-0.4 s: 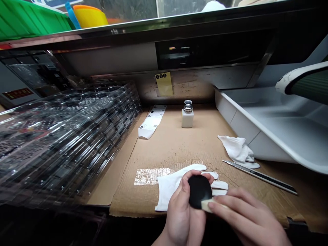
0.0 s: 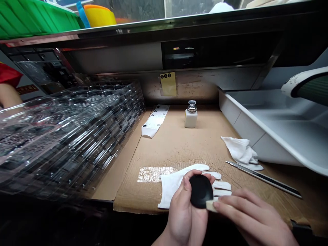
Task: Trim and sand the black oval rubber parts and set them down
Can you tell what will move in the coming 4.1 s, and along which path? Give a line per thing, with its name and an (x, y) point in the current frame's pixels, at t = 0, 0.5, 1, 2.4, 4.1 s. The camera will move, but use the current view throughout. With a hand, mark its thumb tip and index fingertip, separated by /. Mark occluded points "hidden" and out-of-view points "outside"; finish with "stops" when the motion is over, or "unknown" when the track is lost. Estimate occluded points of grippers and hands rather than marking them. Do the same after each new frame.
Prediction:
black oval rubber part: (201, 191) (198, 190) (200, 189) (197, 188) (187, 179)
beige half-round sanding pad: (212, 206) (228, 187) (200, 202) (250, 184) (231, 181)
left hand: (184, 176)/(199, 174) (182, 174)/(197, 174) (189, 178)/(210, 180) (177, 170)/(199, 168) (172, 165)/(184, 161)
right hand: (228, 226)/(210, 207) (247, 199)/(231, 188) (216, 205)/(201, 203) (242, 178)/(245, 168) unknown

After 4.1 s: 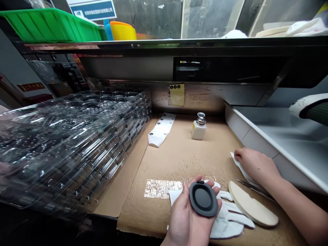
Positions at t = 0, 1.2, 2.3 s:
black oval rubber part: (203, 199) (191, 184) (216, 215)
white wiping cloth: hidden (210, 137) (225, 186)
left hand: (185, 180)/(199, 177) (177, 172)/(186, 164) (194, 190)/(212, 187)

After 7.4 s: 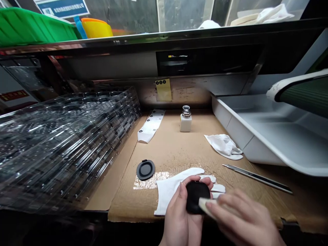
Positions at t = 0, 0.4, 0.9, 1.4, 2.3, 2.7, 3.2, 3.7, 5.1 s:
black oval rubber part: (197, 197) (196, 195) (198, 194) (198, 195) (198, 192) (189, 181) (186, 183) (187, 180) (191, 180)
beige half-round sanding pad: (208, 206) (207, 217) (218, 196) (203, 212) (229, 185) (201, 178) (177, 161) (187, 175) (195, 183)
left hand: (181, 181)/(198, 178) (181, 180)/(195, 177) (183, 177)/(196, 177) (183, 179)/(199, 175) (179, 175)/(199, 171) (173, 168)/(190, 165) (175, 167)/(190, 164) (173, 169)/(190, 167) (176, 168)/(193, 169)
right hand: (220, 216)/(205, 206) (217, 217)/(203, 206) (235, 200)/(220, 192) (218, 224)/(202, 213) (232, 195)/(223, 184) (209, 190)/(201, 176) (189, 168)/(184, 160) (194, 184)/(188, 174) (208, 198)/(195, 189)

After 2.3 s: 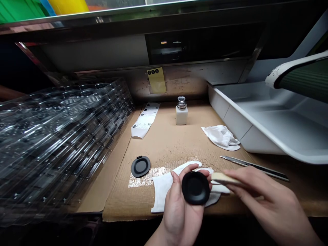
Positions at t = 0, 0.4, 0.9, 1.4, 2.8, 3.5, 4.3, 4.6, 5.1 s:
black oval rubber part: (195, 188) (186, 177) (182, 179) (183, 176) (187, 175) (186, 175) (190, 177) (192, 181) (191, 183)
beige half-round sanding pad: (228, 180) (197, 174) (169, 158) (182, 173) (191, 181) (212, 163) (221, 151) (223, 174) (235, 180)
metal utility knife: (255, 167) (255, 167) (255, 167) (255, 167) (255, 167) (255, 167) (255, 167) (255, 167) (246, 159)
left hand: (175, 171)/(196, 166) (168, 164)/(185, 160) (170, 163)/(186, 159) (169, 165)/(186, 162) (172, 164)/(189, 164) (171, 163)/(189, 162) (174, 162)/(190, 159) (173, 165)/(193, 162) (173, 167)/(187, 160)
right hand: (230, 189)/(221, 178) (206, 185)/(198, 172) (184, 164)/(179, 156) (191, 180)/(184, 170) (205, 193)/(192, 184) (222, 178)/(216, 166) (225, 161)/(218, 153) (228, 179)/(220, 168) (244, 164)/(242, 156)

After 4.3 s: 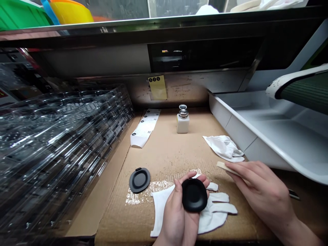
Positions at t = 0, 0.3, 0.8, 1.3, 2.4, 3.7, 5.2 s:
black oval rubber part: (194, 195) (197, 201) (196, 203) (194, 200) (195, 196) (189, 197) (203, 212)
beige half-round sanding pad: (231, 172) (230, 195) (244, 199) stops
metal utility knife: (293, 195) (293, 195) (255, 176) (217, 212) (202, 201) (256, 172) (256, 172)
white wiping cloth: (224, 148) (224, 148) (224, 148) (224, 148) (224, 148) (212, 147) (198, 184)
left hand: (177, 177)/(193, 174) (176, 182)/(198, 178) (176, 184)/(191, 177) (177, 186)/(184, 178) (181, 186)/(186, 177) (176, 183)/(189, 172) (195, 190)/(198, 177)
right hand: (231, 176)/(223, 167) (235, 197)/(226, 183) (252, 181)/(248, 170) (218, 216)/(209, 193) (211, 211)/(199, 191) (203, 134)/(207, 132) (208, 189)/(213, 195)

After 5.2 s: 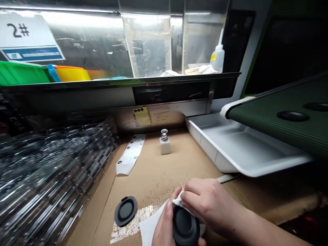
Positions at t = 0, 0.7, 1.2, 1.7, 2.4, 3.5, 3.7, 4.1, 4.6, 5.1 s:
black oval rubber part: (185, 225) (181, 172) stops
black oval rubber part: (293, 116) hidden hidden (184, 224) (182, 230) (178, 212) (180, 213) (179, 209) (176, 207) (177, 206)
beige half-round sanding pad: (216, 206) (216, 206) (216, 206) (216, 206) (216, 206) (216, 206) (216, 206) (210, 208) (213, 191) (187, 200)
white wiping cloth: (179, 200) (295, 123) (261, 157) (199, 219) (175, 206) (195, 164) (199, 166) stops
left hand: (175, 204)/(179, 193) (180, 156)/(180, 156) (214, 223)/(221, 215) (196, 240)/(182, 207) (174, 215)/(181, 210) (168, 198)/(180, 195) (170, 198)/(181, 195) (168, 197)/(180, 192) (165, 196)/(177, 190) (167, 196)/(178, 190)
right hand: (184, 200)/(189, 205) (290, 105)/(296, 111) unknown

